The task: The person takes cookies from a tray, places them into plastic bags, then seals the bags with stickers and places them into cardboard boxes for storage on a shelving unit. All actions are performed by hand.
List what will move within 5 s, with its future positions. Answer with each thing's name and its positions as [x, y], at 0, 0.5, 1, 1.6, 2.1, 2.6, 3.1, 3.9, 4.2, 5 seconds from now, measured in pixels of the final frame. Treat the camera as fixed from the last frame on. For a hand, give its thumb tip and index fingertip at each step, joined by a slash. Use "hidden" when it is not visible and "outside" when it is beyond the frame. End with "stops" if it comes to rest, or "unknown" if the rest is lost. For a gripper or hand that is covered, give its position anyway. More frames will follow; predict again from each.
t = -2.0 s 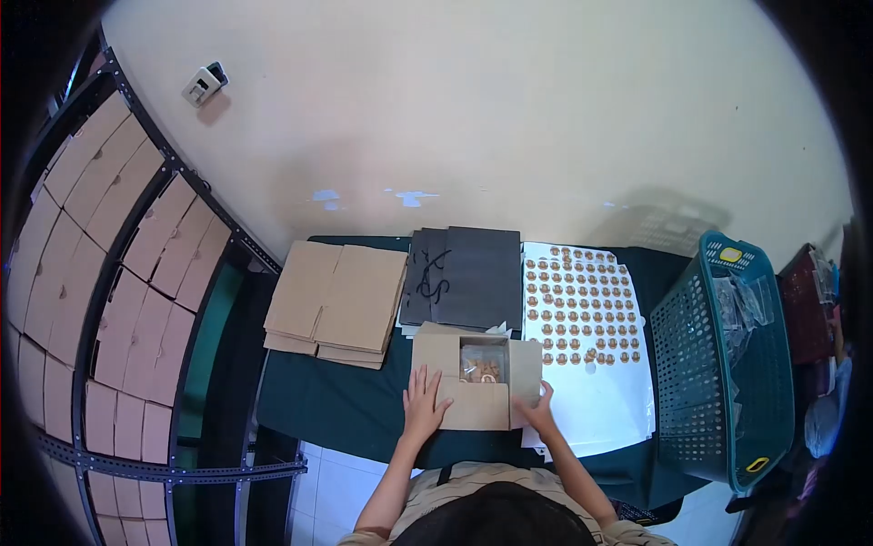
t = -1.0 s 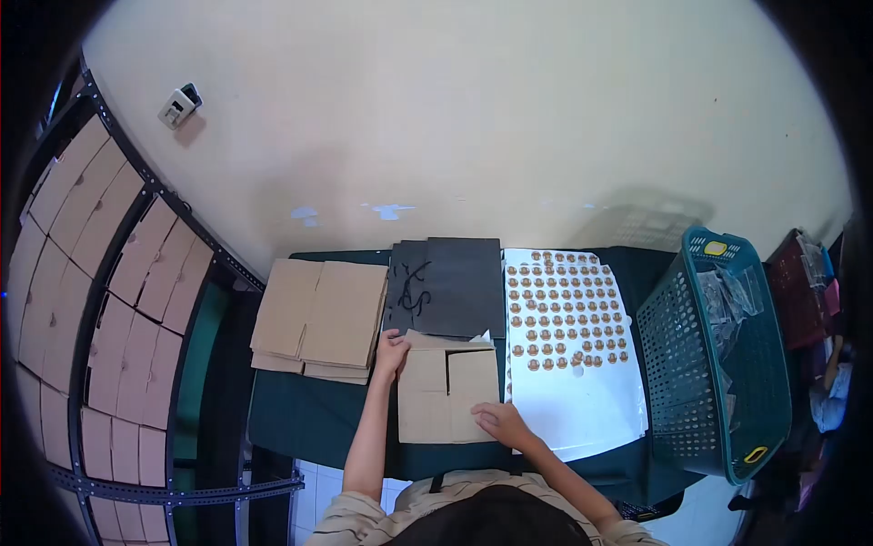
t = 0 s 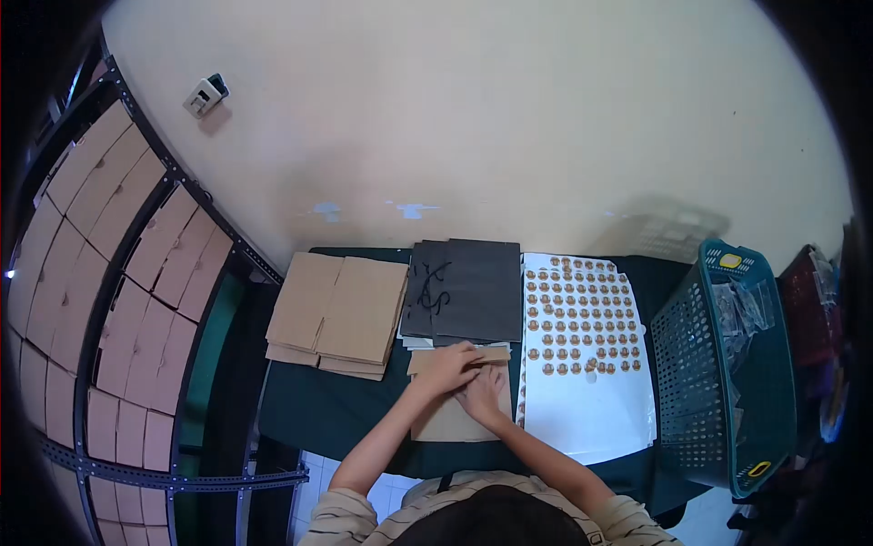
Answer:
left hand: [477, 371]/[483, 354] [480, 356]/[497, 346] [479, 344]/[498, 338] [486, 342]/[492, 333] [420, 374]/[418, 363] [460, 370]/[424, 350] [454, 383]/[435, 361] [447, 386]/[441, 378] [450, 387]/[445, 378] [445, 382]/[440, 371]
right hand: [455, 390]/[468, 364] [455, 379]/[468, 353] [480, 374]/[477, 362] [466, 386]/[468, 367] [479, 365]/[478, 343] [438, 362]/[423, 351] [453, 342]/[432, 344] [467, 369]/[460, 361] [468, 386]/[462, 373] [492, 390]/[481, 368]

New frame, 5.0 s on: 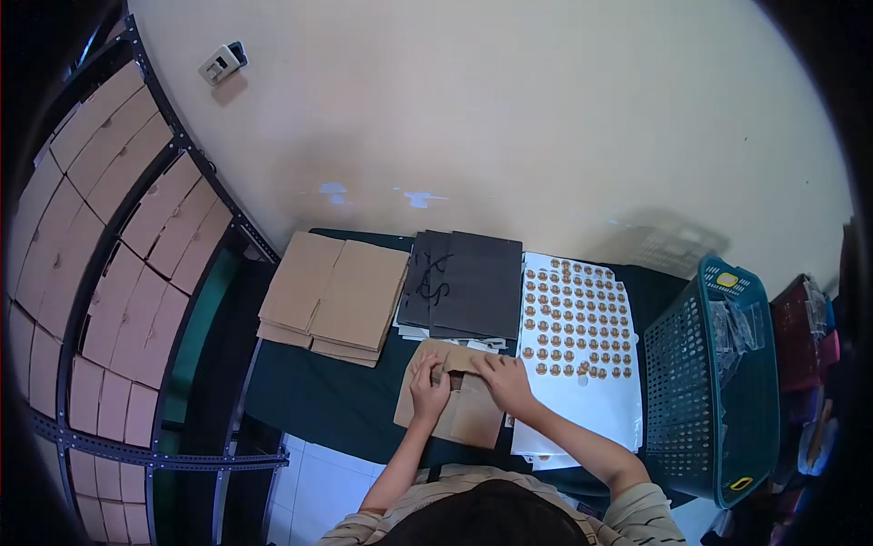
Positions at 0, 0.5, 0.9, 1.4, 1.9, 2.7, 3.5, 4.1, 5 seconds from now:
small brown cardboard box: [454, 393] [456, 393] [456, 395] [458, 392] [477, 394] stops
round logo sticker: [542, 369] [542, 369] [542, 369] [542, 369] [542, 369] [543, 367] [485, 389] [477, 392] [477, 392]
left hand: [442, 373]/[438, 361] [462, 373]/[457, 361] [460, 375]/[443, 346] [425, 377]/[417, 359] [438, 384]/[429, 370] [486, 420]/[474, 381] [486, 421]/[471, 378] [485, 418]/[471, 393] [475, 405]/[472, 388]
right hand: [488, 384]/[479, 362] [478, 414]/[467, 378] [477, 400]/[501, 367] [479, 393]/[503, 369] [501, 391]/[521, 364] [540, 370]/[544, 368] [490, 389]/[493, 384] [479, 391]/[489, 381] [481, 397]/[481, 392]

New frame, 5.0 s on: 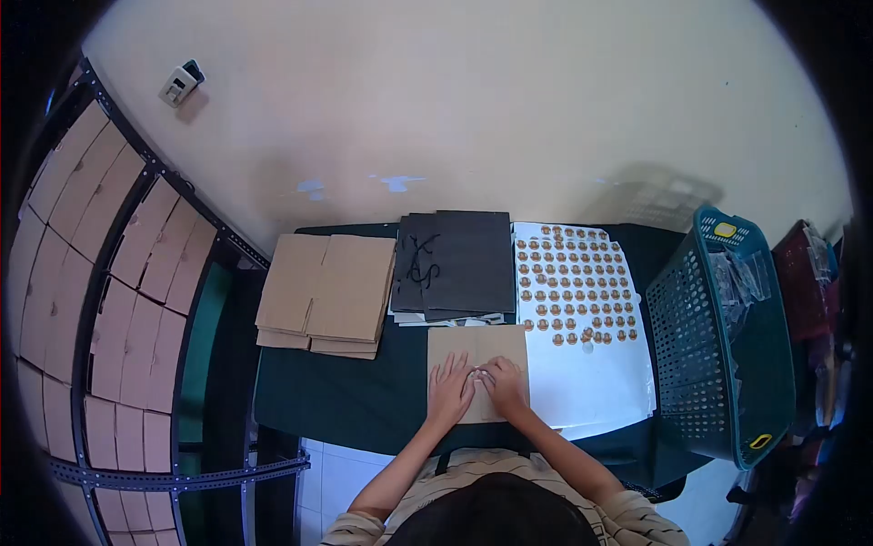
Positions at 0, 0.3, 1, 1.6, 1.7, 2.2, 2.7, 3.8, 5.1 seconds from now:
small brown cardboard box: [477, 373] [477, 373] [478, 374] [478, 374] [478, 374] [476, 375] [477, 374] [479, 375] [482, 394]
round logo sticker: [477, 373] [478, 373] [480, 373] [478, 373] [478, 373] [476, 372] [479, 373] [480, 375] [486, 395]
left hand: [477, 385]/[473, 369] [476, 378]/[474, 370] [474, 376]/[473, 370] [475, 379]/[471, 373] [475, 378]/[471, 372] [472, 375]/[470, 369] [472, 378]/[471, 371] [476, 381]/[472, 372] [440, 420]/[420, 409]
right hand: [483, 377]/[482, 371] [482, 375]/[483, 370] [479, 377]/[483, 370] [480, 374]/[481, 368] [480, 373]/[482, 367] [484, 371]/[485, 369] [481, 375]/[482, 370] [482, 375]/[483, 370] [522, 395]/[515, 376]

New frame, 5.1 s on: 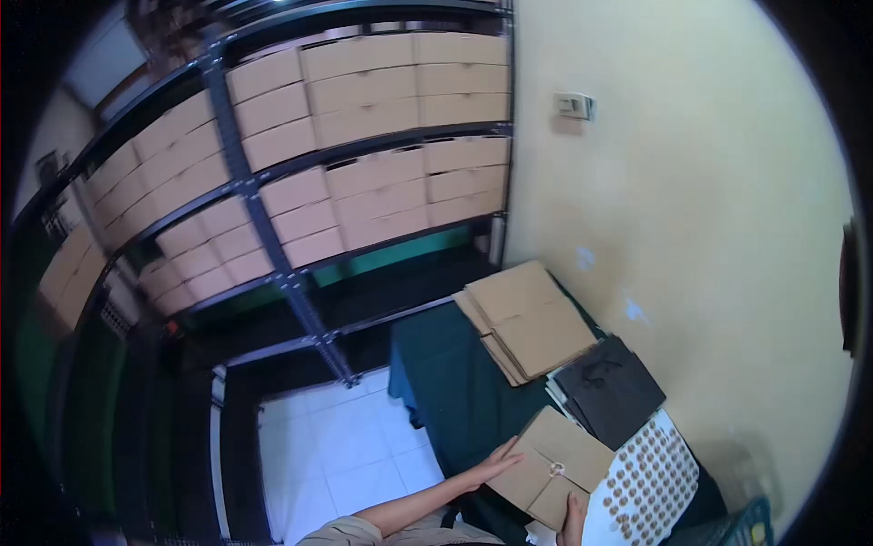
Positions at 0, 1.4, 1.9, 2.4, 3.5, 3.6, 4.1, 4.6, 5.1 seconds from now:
small brown cardboard box: [552, 468] [191, 429] [178, 350] [135, 285] [137, 271] [139, 273] [120, 259] [122, 258] [129, 261]
round logo sticker: [557, 470] [218, 436] [202, 353] [142, 296] [148, 275] [152, 277] [131, 264] [131, 253] [139, 250]
left hand: [520, 452]/[510, 437] [176, 456]/[193, 449] [160, 372]/[176, 373] [119, 335]/[133, 335] [134, 321]/[141, 324] [148, 334]/[144, 332] [118, 279]/[122, 269] [122, 278]/[115, 266] [139, 284]/[123, 289]
right hand: [570, 494]/[574, 484] [231, 417]/[240, 407] [225, 337]/[224, 345] [153, 273]/[161, 271] [146, 259]/[160, 264] [150, 256]/[152, 265] [148, 256]/[150, 265] [147, 251]/[154, 257] [149, 249]/[164, 254]

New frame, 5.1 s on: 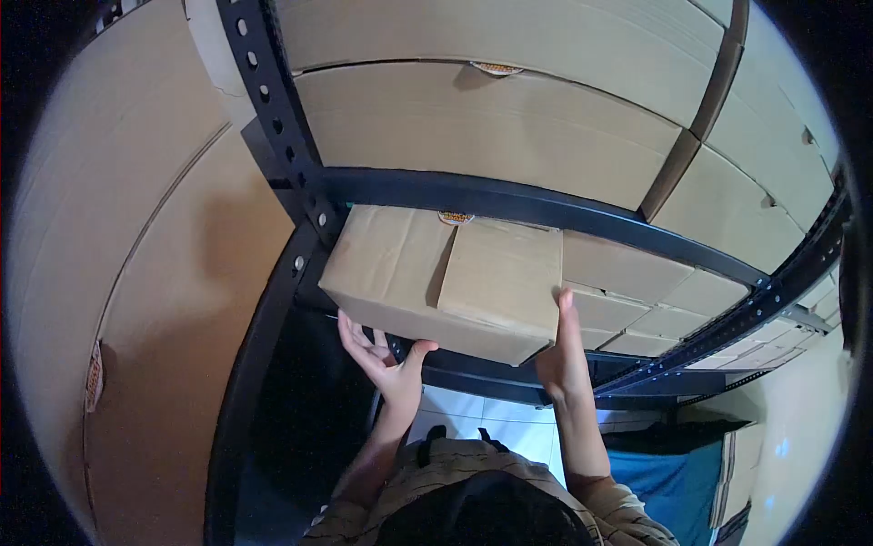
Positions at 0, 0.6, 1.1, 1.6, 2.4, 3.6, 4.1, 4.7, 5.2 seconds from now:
small brown cardboard box: [443, 278] [446, 270] [450, 259] [447, 250] [456, 248] stops
left hand: [439, 342]/[342, 313] [443, 327]/[360, 311] [446, 298]/[377, 283] [432, 280]/[382, 256] [395, 266]/[384, 253] [526, 345]/[521, 312] [507, 342]/[501, 309] [532, 351]/[532, 317] [512, 356]/[511, 327]
right hand: [570, 294]/[543, 276] [503, 352]/[539, 287] [507, 312]/[539, 270] [511, 293]/[540, 260] [515, 311]/[536, 292] [572, 295]/[590, 254] [589, 290]/[614, 251] [591, 305]/[611, 270] [587, 441]/[598, 434]

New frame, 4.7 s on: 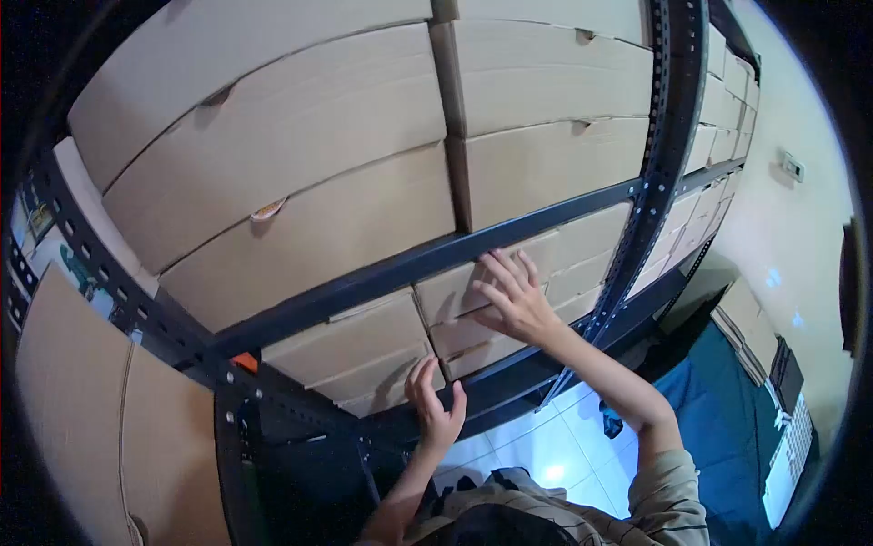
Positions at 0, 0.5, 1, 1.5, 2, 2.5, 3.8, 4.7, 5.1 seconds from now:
foldable brown cardboard box blank: [747, 325] [747, 325] [747, 325] [747, 325] [751, 330] [760, 325] [809, 419] stops
left hand: [456, 385]/[434, 360] [450, 396]/[433, 374] [663, 391]/[666, 382] [717, 390]/[719, 387] [738, 343]/[746, 335] [759, 317]/[758, 317] [809, 371]/[806, 375] [815, 404]/[813, 383] [808, 400]/[809, 382]
right hand: [481, 319]/[475, 284] [573, 417]/[579, 406] [746, 410]/[745, 408] [757, 483]/[758, 481] [791, 448]/[790, 448] [793, 441]/[792, 439] unknown

